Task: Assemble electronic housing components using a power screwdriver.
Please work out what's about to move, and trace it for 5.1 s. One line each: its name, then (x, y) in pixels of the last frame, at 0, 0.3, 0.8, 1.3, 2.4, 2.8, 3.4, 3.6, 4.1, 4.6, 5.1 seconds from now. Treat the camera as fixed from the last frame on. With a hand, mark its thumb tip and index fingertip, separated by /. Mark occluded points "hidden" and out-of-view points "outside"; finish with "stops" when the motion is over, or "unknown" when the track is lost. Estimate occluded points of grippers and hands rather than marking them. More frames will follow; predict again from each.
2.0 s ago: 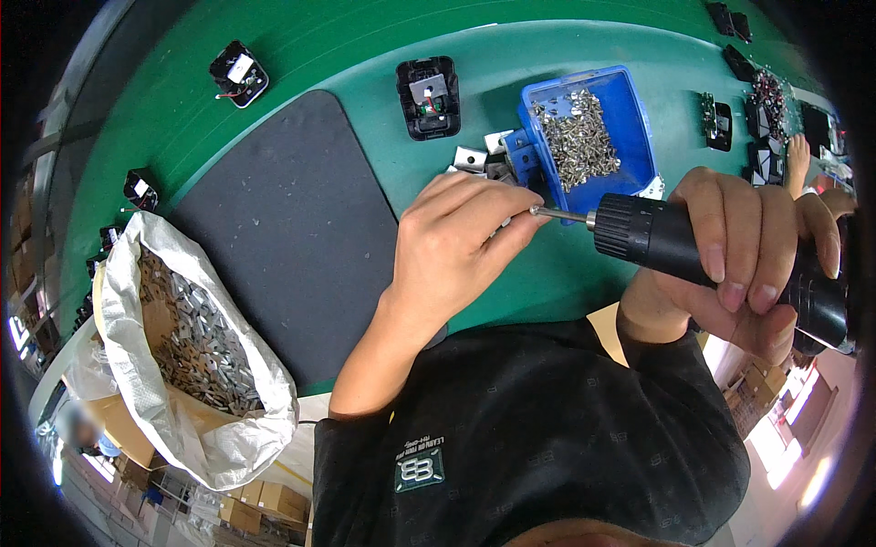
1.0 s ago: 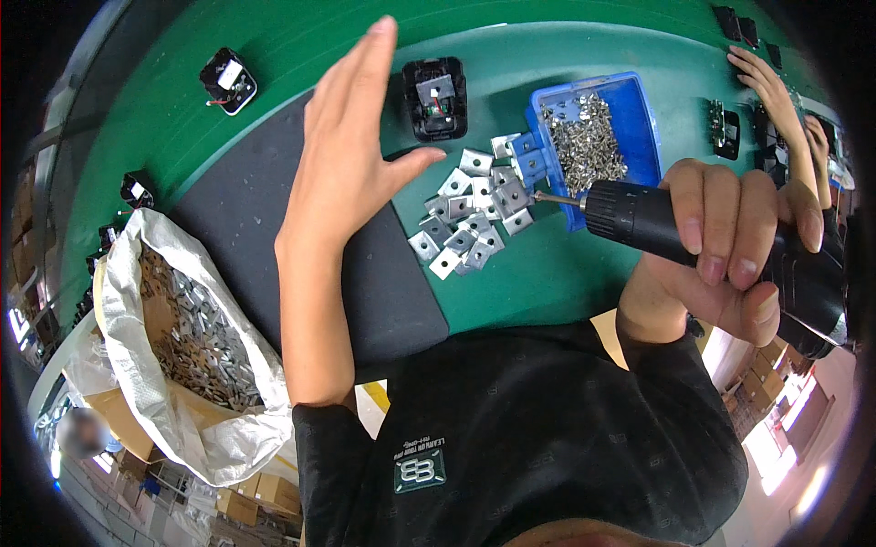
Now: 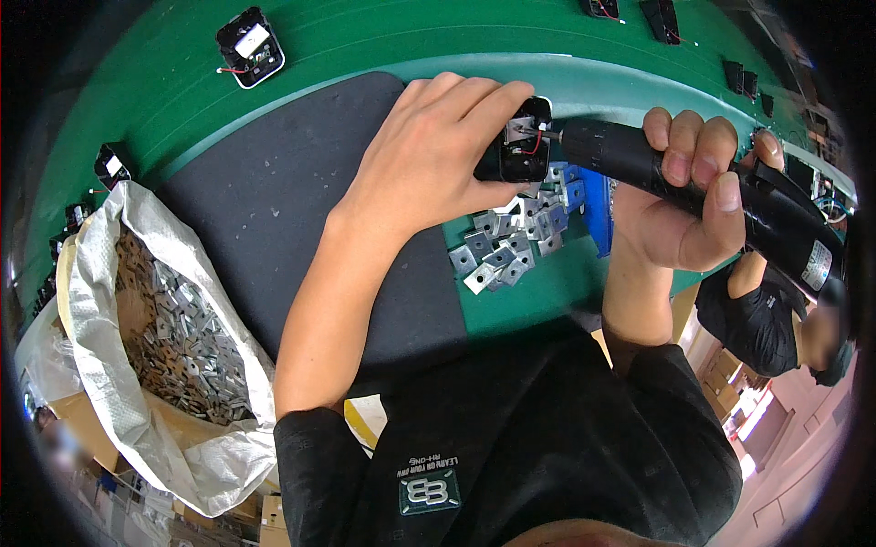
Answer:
black power screwdriver: (712, 189) (710, 184) (702, 184) (761, 250) (764, 295) (748, 331) (741, 340) (741, 341) (741, 330) (750, 318) (764, 299)
black electronic housing: (520, 139) (522, 139) (524, 140) (537, 155) (311, 12) stops
square metal plate: hidden hidden hidden hidden hidden hidden hidden hidden hidden (501, 191) (497, 79)
left hand: (502, 178)/(530, 87) (506, 177)/(532, 86) (509, 177)/(534, 91) (518, 191)/(544, 107) (577, 223)/(600, 183) (588, 249)/(604, 226) (593, 278)/(594, 243) (593, 283)/(596, 245) (590, 272)/(592, 225) (513, 198)/(513, 170) (491, 92)/(471, 82)
right hand: (725, 194)/(775, 132) (726, 194)/(779, 138) (691, 198)/(751, 174) unknown

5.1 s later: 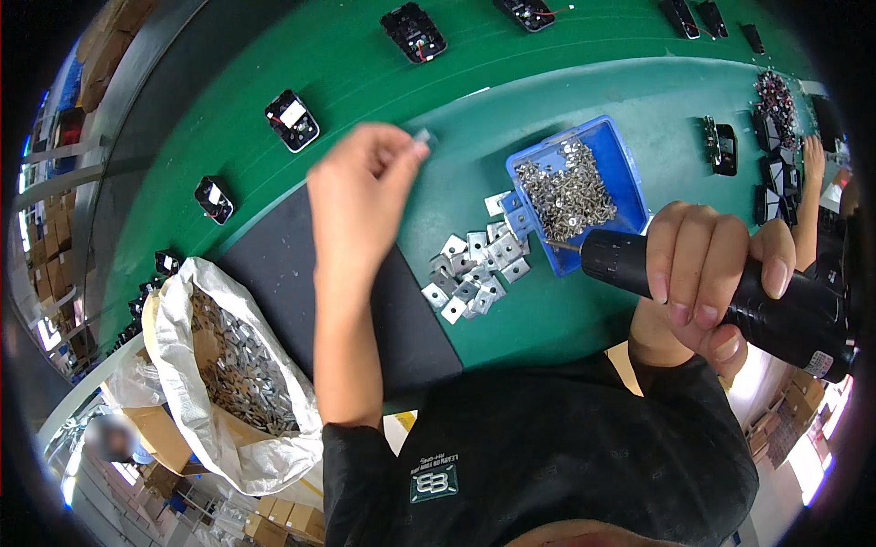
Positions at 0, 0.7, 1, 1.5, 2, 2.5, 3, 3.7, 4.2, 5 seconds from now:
black power screwdriver: (723, 290) (730, 272) (713, 281) (610, 260) (535, 173) (492, 174) (503, 205) (691, 173) (720, 268) (733, 303)
black electronic housing: (413, 33) (401, 41) (406, 98) (440, 174) (442, 183) (436, 185) (430, 192) (349, 102) (306, 132) (306, 132)
square metal plate: (423, 139) (403, 37) (405, 90) (433, 170) (440, 169) (434, 173) (425, 182) (343, 97) (305, 128) (305, 128)
left hand: (419, 153)/(403, 149) (396, 31)/(380, 21) (396, 93)/(382, 75) (450, 223)/(401, 138) (465, 218)/(434, 141) (461, 218)/(435, 141) (454, 217)/(427, 149) (368, 127)/(330, 65) (539, 243)/(550, 199) (573, 247)/(575, 226)
right hand: (713, 364)/(781, 285) (705, 345)/(769, 276) (691, 350)/(757, 280) (628, 328)/(698, 201) (519, 186)/(559, 50) (484, 193)/(519, 104) (496, 235)/(497, 79) (629, 158)/(676, 89) (754, 334)/(815, 260) (750, 383)/(816, 320)

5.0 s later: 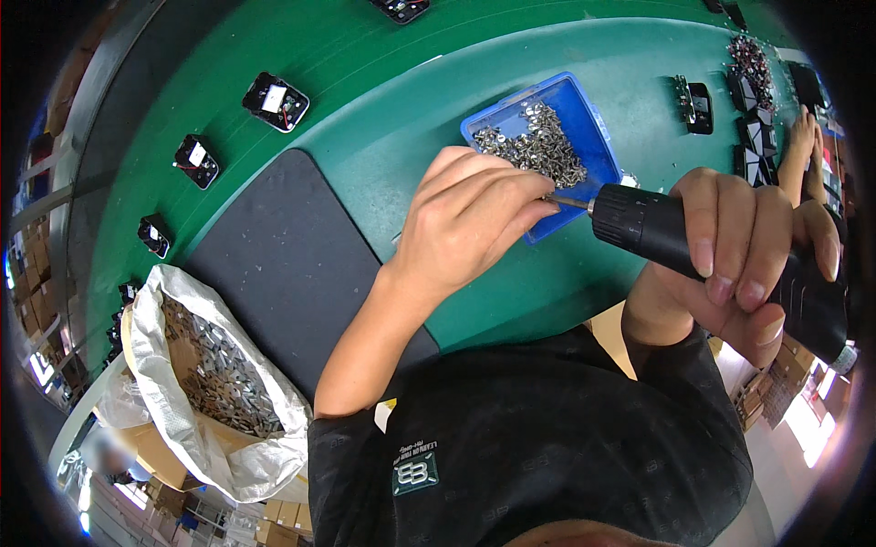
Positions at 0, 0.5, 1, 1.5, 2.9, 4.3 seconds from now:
black power screwdriver: (725, 257) (721, 255) (697, 229) (692, 218) (728, 213) (473, 71)
black electronic housing: (400, 7) (400, 7) hidden hidden (339, 18) (379, 141)
square metal plate: hidden hidden (387, 274) (362, 245) (336, 13) (363, 133)
left hand: (541, 211)/(541, 188) (536, 219)/(543, 180) (417, 270)/(390, 236) (381, 245)/(370, 234) (339, 21)/(321, 12) (423, 169)/(385, 94)
right hand: (752, 347)/(821, 273) (746, 358)/(814, 295) (735, 314)/(793, 233) (731, 303)/(786, 218) (714, 283)/(782, 201) (429, 68)/outside

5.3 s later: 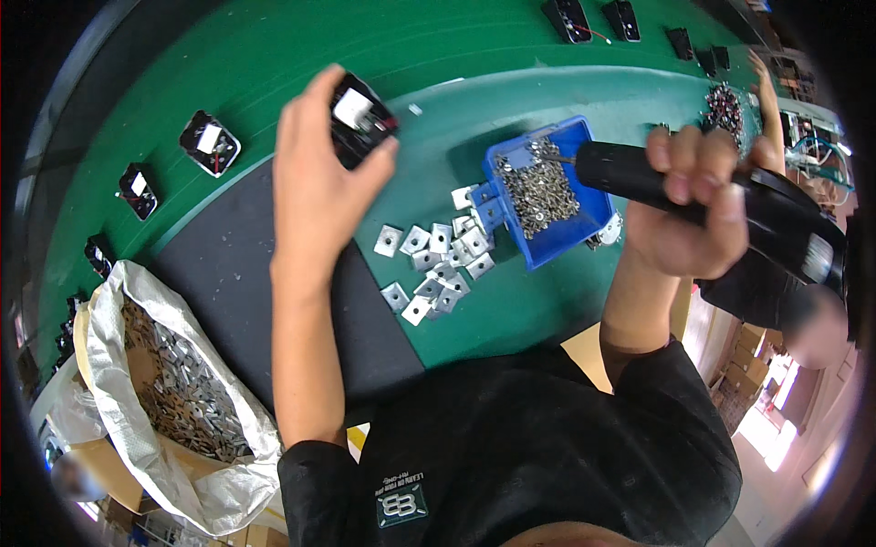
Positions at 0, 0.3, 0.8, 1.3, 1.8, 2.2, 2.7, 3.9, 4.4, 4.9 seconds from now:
black power screwdriver: (714, 194) (684, 179) (698, 205) (721, 252) (723, 269) (720, 271) (718, 270) (728, 270) (736, 260) (739, 257)
black electronic housing: (359, 120) (332, 77) (249, 115) stops
black electronic housing: (568, 18) (568, 18) (568, 18) (568, 18) (568, 18) (568, 18) (568, 18) (568, 18) (527, 17) (511, 16)
square metal plate: (350, 107) (326, 69) (248, 109) stops
square metal plate: (387, 241) (387, 241) (387, 241) (387, 241) (387, 241) (387, 241) hidden (516, 35) (517, 6) (507, 11)
left hand: (382, 146)/(345, 74) (356, 99)/(321, 32) (466, 188)/(468, 142) (532, 217)/(546, 188) (538, 221)/(554, 199) (540, 225)/(553, 203) (457, 233)/(461, 207) (506, 42)/(486, 28) (527, 0)/(506, 1) (510, 1)/(496, 1)
right hand: (728, 204)/(769, 135) (652, 160)/(689, 115) (698, 208)/(737, 150) (752, 303)/(788, 244) (751, 326)/(791, 272) (750, 328)/(791, 271) (742, 324)/(782, 268) (734, 323)/(781, 258) (723, 314)/(769, 246) (723, 306)/(763, 243)

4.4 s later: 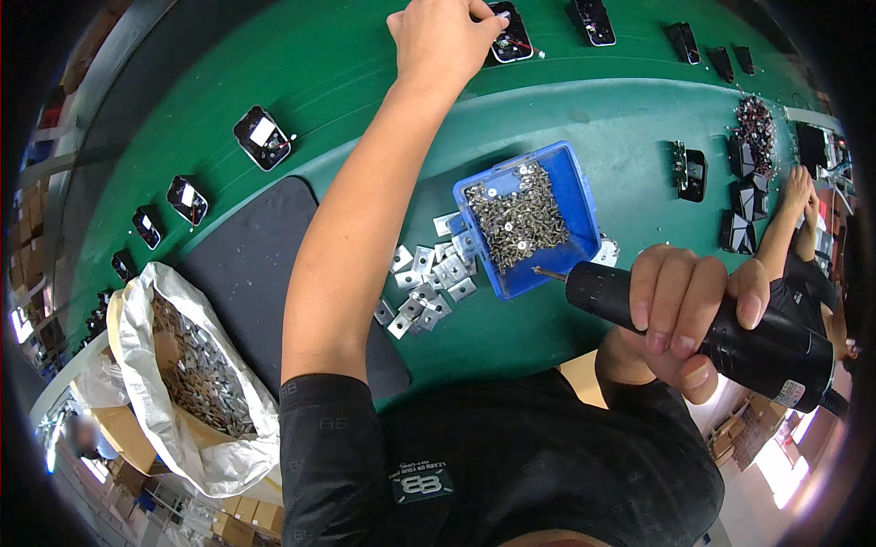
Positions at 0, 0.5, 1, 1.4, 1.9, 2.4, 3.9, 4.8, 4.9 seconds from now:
black power screwdriver: (705, 325) (712, 320) (692, 330) (584, 325) (463, 205) (483, 236) (449, 268) (654, 229) (644, 220)
black electronic housing: (508, 33) (498, 30) (392, 161) (366, 210) (395, 216) (406, 235) (403, 228) (315, 110) (300, 113)
square metal plate: (501, 21) (497, 24) (399, 146) (370, 200) (389, 211) (401, 223) (399, 219) (314, 102) (302, 106)
left hand: (509, 14)/(490, 16) (499, 14)/(484, 15) (397, 145)/(391, 118) (396, 245)/(365, 157) (412, 237)/(381, 157) (438, 269)/(413, 169) (437, 255)/(412, 173) (319, 138)/(320, 66) (321, 151)/(320, 80)
right hand: (678, 384)/(753, 313) (680, 376)/(748, 306) (679, 386)/(749, 298) (599, 396)/(715, 283) (436, 207)/(501, 56) (476, 257)/(545, 98) (415, 278)/(461, 228) (603, 203)/(668, 140) (587, 194)/(648, 131)

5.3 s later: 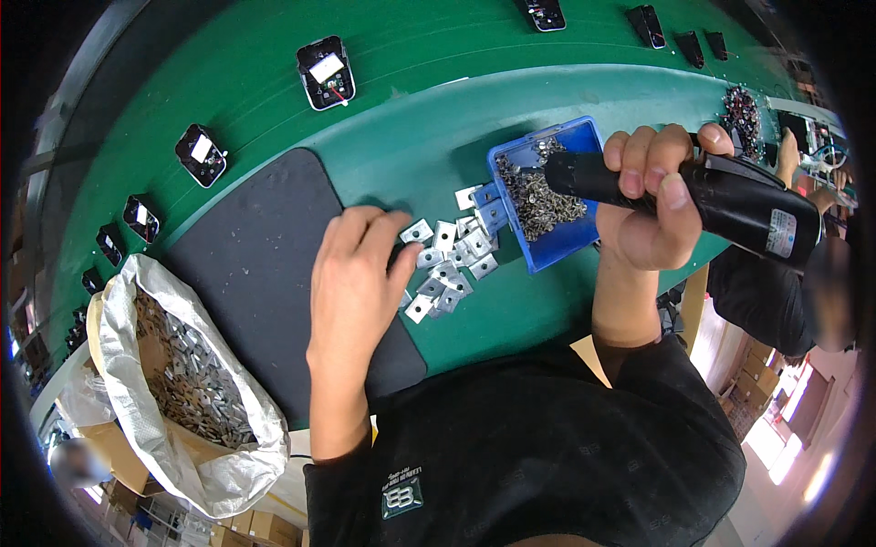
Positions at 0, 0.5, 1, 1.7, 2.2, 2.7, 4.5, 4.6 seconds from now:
black power screwdriver: (687, 194) (717, 240) (716, 251) (757, 242) (744, 225) (734, 275) (669, 279) (648, 239)
black electronic housing: (543, 12) (543, 12) (543, 12) (509, 15) (404, 194) (407, 188) (411, 201) (413, 196)
square metal plate: (416, 232) (430, 172) outside (510, 10) (407, 182) stops
left hand: (413, 250)/(401, 219) (424, 182)/(417, 169) outside (499, 6)/outside (390, 181)/(386, 152) (490, 248)/(490, 216) (429, 244)/(397, 152) (429, 232)/(399, 148)
right hand: (673, 193)/(716, 127) (713, 262)/(758, 199) (673, 282)/(732, 229) (706, 266)/(751, 202) (683, 222)/(718, 148) (756, 309)/(799, 219) (718, 338)/(787, 241) (676, 268)/(733, 160)

